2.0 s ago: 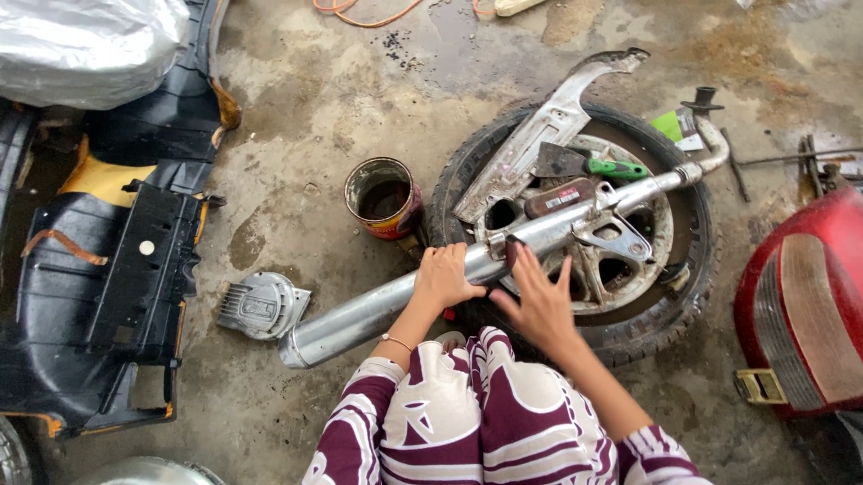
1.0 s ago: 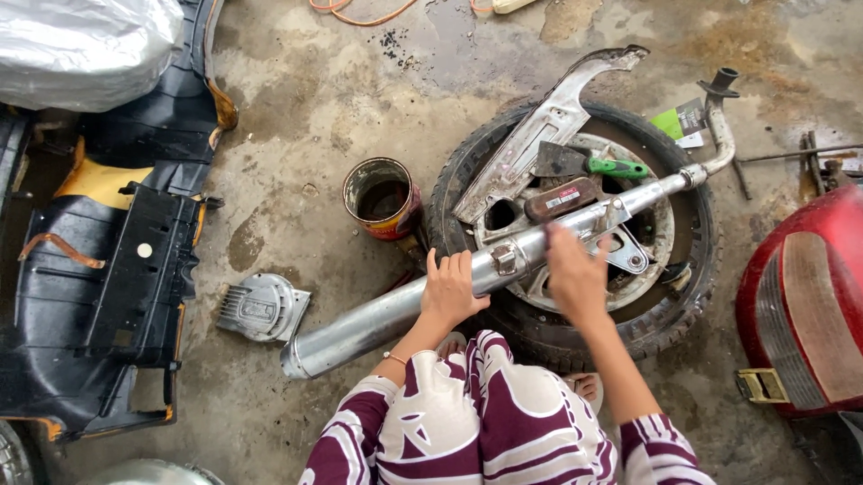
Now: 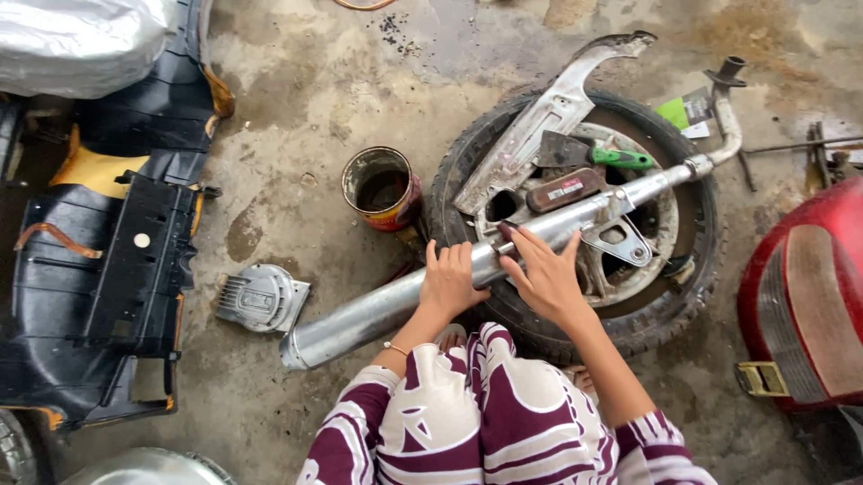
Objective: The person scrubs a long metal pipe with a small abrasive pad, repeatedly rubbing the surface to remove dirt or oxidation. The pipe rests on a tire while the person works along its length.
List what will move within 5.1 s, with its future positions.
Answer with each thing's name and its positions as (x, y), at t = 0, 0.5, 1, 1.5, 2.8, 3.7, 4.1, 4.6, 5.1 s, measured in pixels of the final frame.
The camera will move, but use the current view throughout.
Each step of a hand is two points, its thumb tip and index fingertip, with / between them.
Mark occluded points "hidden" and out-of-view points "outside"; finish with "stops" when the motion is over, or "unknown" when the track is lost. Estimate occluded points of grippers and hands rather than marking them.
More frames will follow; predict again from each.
small maroon abrasive pad: (507, 230) (500, 226) (511, 221) (534, 213) hidden (537, 232) (551, 221) (523, 237) (554, 230)
right hand: (498, 256)/(505, 232) (505, 220)/(506, 212) (503, 229)/(515, 202) (526, 232)/(539, 203) (535, 237)/(570, 214) (508, 267)/(535, 240) (518, 253)/(551, 223) (499, 269)/(529, 236) (515, 266)/(548, 238)

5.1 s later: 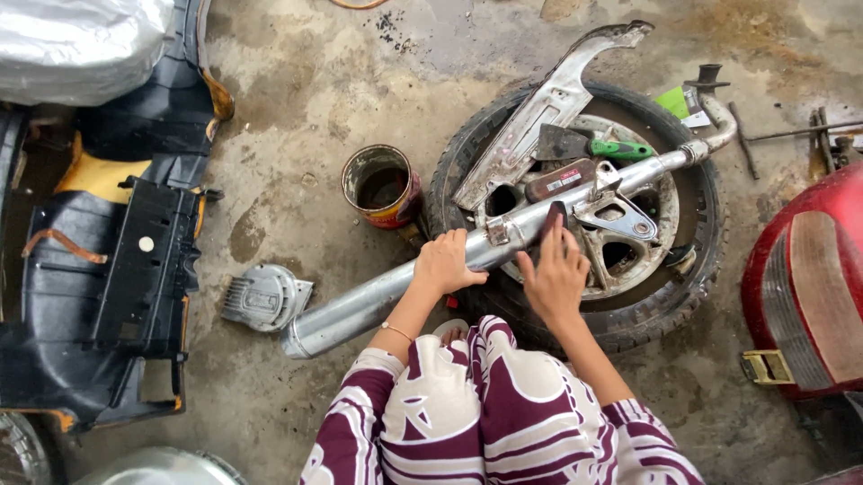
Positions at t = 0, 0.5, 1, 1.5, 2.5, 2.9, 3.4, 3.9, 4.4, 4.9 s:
small maroon abrasive pad: (554, 216) (518, 244) (528, 224) (553, 211) (576, 195) (564, 202) (524, 220) (589, 199) (539, 206) (498, 140)
right hand: (516, 253)/(548, 224) (501, 281)/(522, 243) (497, 263)/(525, 227) (532, 234)/(556, 209) (572, 217)/(583, 201) (551, 217)/(564, 203) (526, 245)/(529, 229) (574, 218)/(590, 205) (540, 227)/(543, 212) (505, 154)/(507, 160)

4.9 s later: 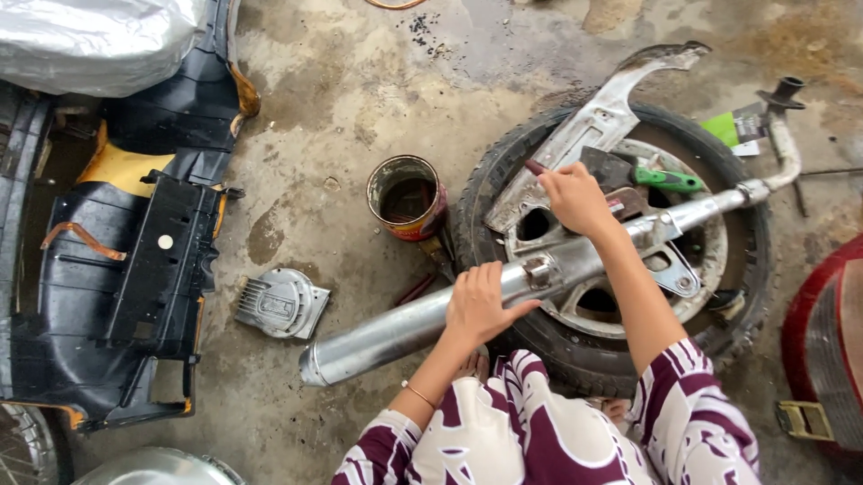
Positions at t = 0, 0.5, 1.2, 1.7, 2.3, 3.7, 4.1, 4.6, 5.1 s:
small maroon abrasive pad: (535, 167) (531, 171) (525, 191) (618, 226) (567, 268) (592, 243) (555, 269) (556, 256) (589, 252)
left hand: (539, 307)/(499, 267) (535, 306)/(499, 274) (534, 303)/(499, 270) (534, 302)/(500, 271) (531, 297)/(498, 266) (529, 298)/(496, 263) (531, 297)/(496, 263) (528, 286)/(493, 265) (523, 279)/(492, 265)
right hand: (542, 182)/(543, 188) (539, 183)/(541, 182) (533, 209)/(526, 198) (634, 219)/(632, 222) (566, 294)/(560, 270) (592, 254)/(593, 248) (560, 284)/(564, 262) (556, 272)/(561, 254) (581, 273)/(589, 253)

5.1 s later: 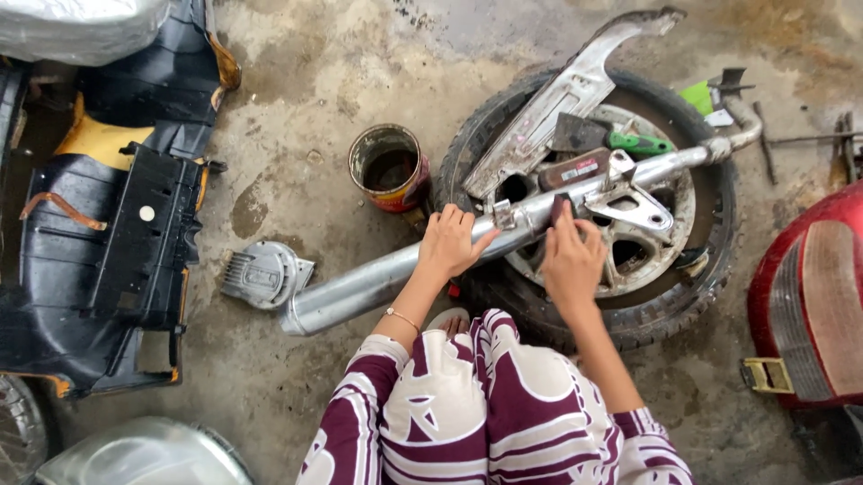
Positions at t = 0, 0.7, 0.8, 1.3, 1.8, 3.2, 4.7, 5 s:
small maroon abrasive pad: (560, 207) (527, 230) (520, 234) (518, 233) (515, 234) (519, 232) (533, 225) (531, 225)
right hand: (552, 229)/(559, 208) (502, 255)/(526, 224) (504, 264)/(521, 233) (502, 261)/(520, 231) (494, 268)/(514, 236) (503, 257)/(518, 232) (530, 242)/(536, 217) (529, 242)/(535, 219)

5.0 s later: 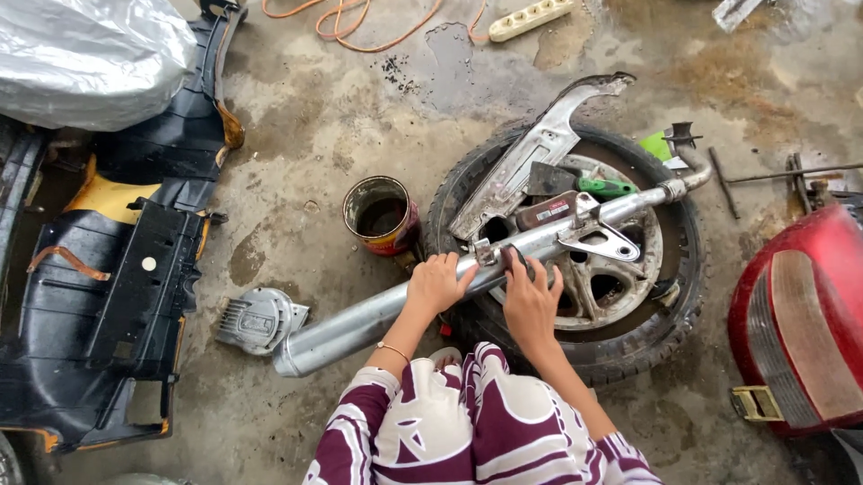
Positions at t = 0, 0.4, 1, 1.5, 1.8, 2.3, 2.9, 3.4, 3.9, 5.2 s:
small maroon abrasive pad: (510, 256) (512, 244) (509, 240) (515, 266) (509, 240) (511, 246) (506, 255) (504, 278) (501, 280) (505, 267)
right hand: (509, 272)/(512, 250) (511, 257)/(515, 238) (507, 254)/(512, 234) (514, 283)/(519, 260) (508, 254)/(511, 234) (512, 259)/(515, 239) (510, 270)/(512, 253) (507, 290)/(505, 278) (503, 295)/(505, 289) (510, 283)/(511, 281)

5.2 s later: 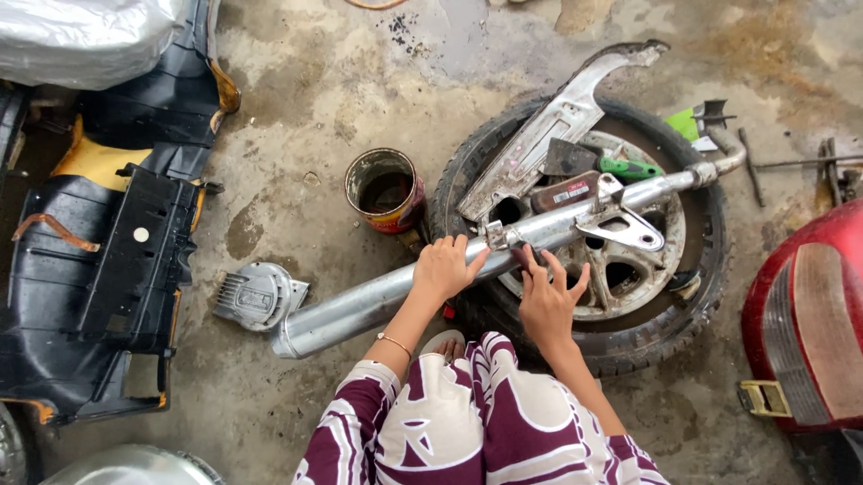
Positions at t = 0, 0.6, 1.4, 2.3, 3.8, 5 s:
small maroon abrasive pad: (522, 253) (532, 252) (526, 262) (526, 253) (556, 273) (519, 248)
right hand: (526, 270)/(527, 267) (534, 267)/(535, 269) (526, 277)/(530, 281) (527, 268)/(527, 262) (560, 289)/(563, 283) (529, 258)/(526, 244)

